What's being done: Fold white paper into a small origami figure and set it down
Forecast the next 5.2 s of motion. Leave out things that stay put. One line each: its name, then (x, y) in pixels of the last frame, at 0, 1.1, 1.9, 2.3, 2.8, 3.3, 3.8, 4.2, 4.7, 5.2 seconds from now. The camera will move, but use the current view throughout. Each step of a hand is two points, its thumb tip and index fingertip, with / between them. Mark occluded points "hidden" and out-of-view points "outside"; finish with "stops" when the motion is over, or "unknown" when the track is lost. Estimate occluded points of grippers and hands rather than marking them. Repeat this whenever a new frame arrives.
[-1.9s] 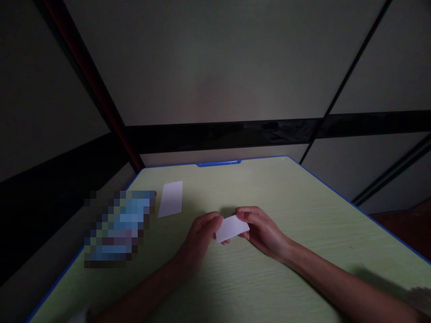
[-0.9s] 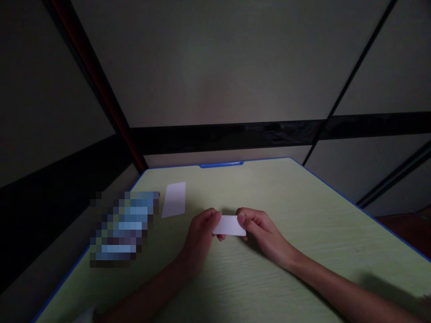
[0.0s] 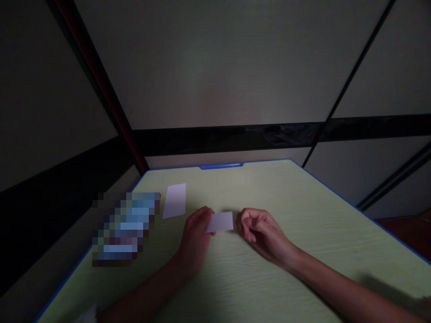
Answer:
white paper strip: (221, 222) (229, 221) (237, 221) (233, 233) (232, 228) (231, 219) (230, 223) (233, 234) stops
left hand: (215, 209)/(209, 220) (231, 228)/(228, 219) (234, 233)/(233, 226) (239, 237)/(236, 240) (238, 234)/(234, 241) (224, 215)/(225, 221) (228, 218)/(224, 229) (236, 230)/(234, 240) (244, 246)/(225, 243) (232, 232)/(229, 234)
right hand: (244, 222)/(249, 231) (235, 213)/(244, 229) (231, 228)/(240, 230) (234, 234)/(242, 237) (228, 255)/(242, 244) (237, 212)/(246, 226) (236, 215)/(250, 220) (227, 242)/(244, 243) (229, 266)/(235, 253) (231, 235)/(233, 242)

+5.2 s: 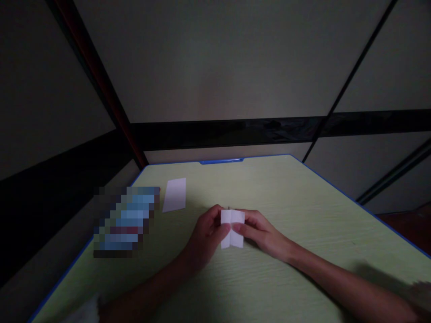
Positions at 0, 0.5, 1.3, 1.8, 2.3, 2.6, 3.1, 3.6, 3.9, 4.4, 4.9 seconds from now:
white paper strip: (232, 227) (226, 200) (227, 202) (227, 205) (240, 230) (238, 223) (237, 228) (237, 236) (234, 235) (234, 230) (234, 230)
left hand: (233, 223)/(229, 225) (208, 199)/(208, 206) (208, 198)/(207, 206) (208, 200)/(210, 201) (223, 210)/(226, 210) (225, 208)/(222, 213) (225, 210)/(222, 222) (222, 207)/(219, 218) (220, 206)/(217, 217) (230, 219)/(230, 206) (223, 218)/(234, 205)
right hand: (232, 226)/(233, 234) (243, 197)/(249, 211) (244, 198)/(249, 211) (241, 203)/(244, 208) (236, 211)/(237, 208) (239, 205)/(241, 206) (234, 214)/(227, 206) (237, 215)/(226, 221) (233, 214)/(231, 220) (239, 202)/(242, 216) (243, 203)/(243, 212)

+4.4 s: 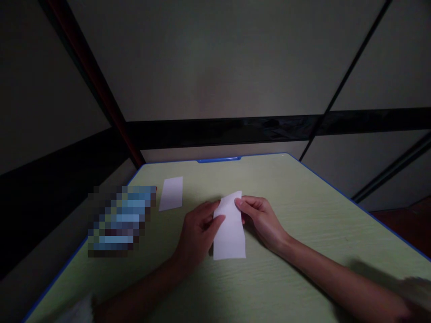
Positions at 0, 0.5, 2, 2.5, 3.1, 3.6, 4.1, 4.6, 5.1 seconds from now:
white paper strip: (230, 228) (229, 228) (230, 234) (230, 236) (231, 237) (234, 236) (235, 239) (235, 240) (237, 246)
left hand: (225, 217)/(226, 205) (219, 216)/(229, 204) (227, 213)/(225, 228) (230, 217)/(229, 232) (229, 218)/(228, 231) (231, 222)/(232, 234) (232, 224)/(231, 236) (232, 225)/(230, 237) (235, 226)/(228, 237)
right hand: (235, 200)/(237, 215) (238, 201)/(239, 210) (236, 203)/(245, 213) (232, 210)/(241, 216) (238, 200)/(237, 198) (237, 202)/(233, 203) (238, 204)/(235, 202) (239, 205)/(240, 204) (236, 207)/(237, 208)

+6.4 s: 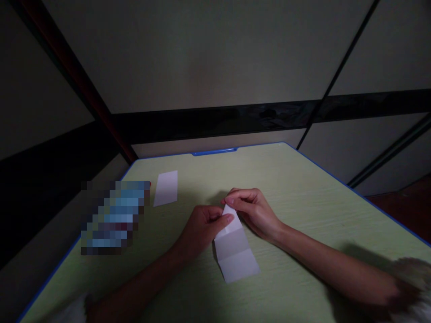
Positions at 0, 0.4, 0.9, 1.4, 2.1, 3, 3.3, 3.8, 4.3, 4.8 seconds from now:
white paper strip: (234, 245) (234, 245) (233, 244) (233, 245) (233, 242) (238, 244) (235, 249) (239, 259) (235, 256) (234, 252)
left hand: (233, 215)/(221, 231) (233, 215)/(221, 230) (231, 213)/(219, 229) (232, 214)/(219, 230) (230, 212)/(218, 231) (229, 214)/(223, 231) (227, 212)/(221, 223) (220, 207)/(214, 224) (205, 195)/(205, 210) (220, 207)/(219, 215)
right hand: (226, 201)/(224, 204) (226, 201)/(224, 203) (223, 198)/(227, 208) (223, 198)/(233, 213) (223, 198)/(231, 218) (227, 197)/(235, 215) (221, 205)/(230, 222) (217, 213)/(222, 234) (218, 212)/(227, 231) (218, 211)/(226, 228)

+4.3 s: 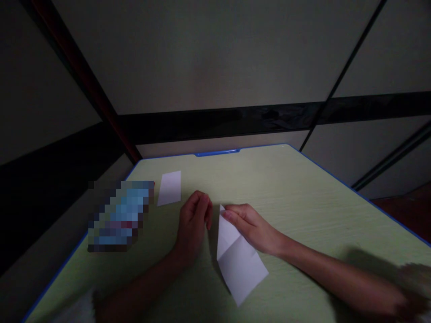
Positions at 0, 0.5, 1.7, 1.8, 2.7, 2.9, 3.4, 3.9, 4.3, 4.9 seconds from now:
white paper strip: (238, 257) (237, 252) (235, 251) (235, 251) (245, 229) (251, 215) (236, 229) (226, 222) (230, 254) (232, 236)
left hand: (209, 196)/(209, 210) (224, 207)/(222, 215) (224, 206)/(222, 217) (225, 206)/(222, 217) (229, 216)/(226, 224) (226, 213)/(224, 221) (230, 212)/(222, 223) (225, 205)/(222, 213) (238, 233)/(231, 240) (233, 219)/(234, 224)
right hand: (221, 213)/(230, 231) (222, 211)/(229, 229) (222, 210)/(230, 227) (223, 209)/(231, 227) (244, 185)/(253, 201) (254, 176)/(259, 192) (227, 202)/(237, 212) (229, 207)/(240, 204) (255, 229)/(243, 229) (235, 212)/(244, 216)

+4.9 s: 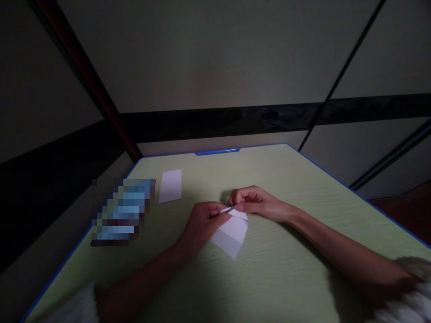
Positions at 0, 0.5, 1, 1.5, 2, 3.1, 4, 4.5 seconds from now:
white paper strip: (232, 231) (232, 232) (233, 233) (229, 227) (229, 223) (235, 223) (239, 239) (234, 235)
left hand: (233, 215)/(234, 219) (234, 216)/(237, 217) (235, 215)/(235, 222) (226, 208)/(228, 217) (224, 207)/(226, 216) (227, 209)/(224, 221) (232, 216)/(222, 224) (224, 206)/(216, 225)
right hand: (235, 208)/(244, 212) (229, 209)/(240, 211) (228, 211)/(239, 211) (227, 206)/(232, 202) (227, 200)/(235, 206) (233, 200)/(244, 212) (228, 211)/(238, 222) (225, 211)/(239, 220)

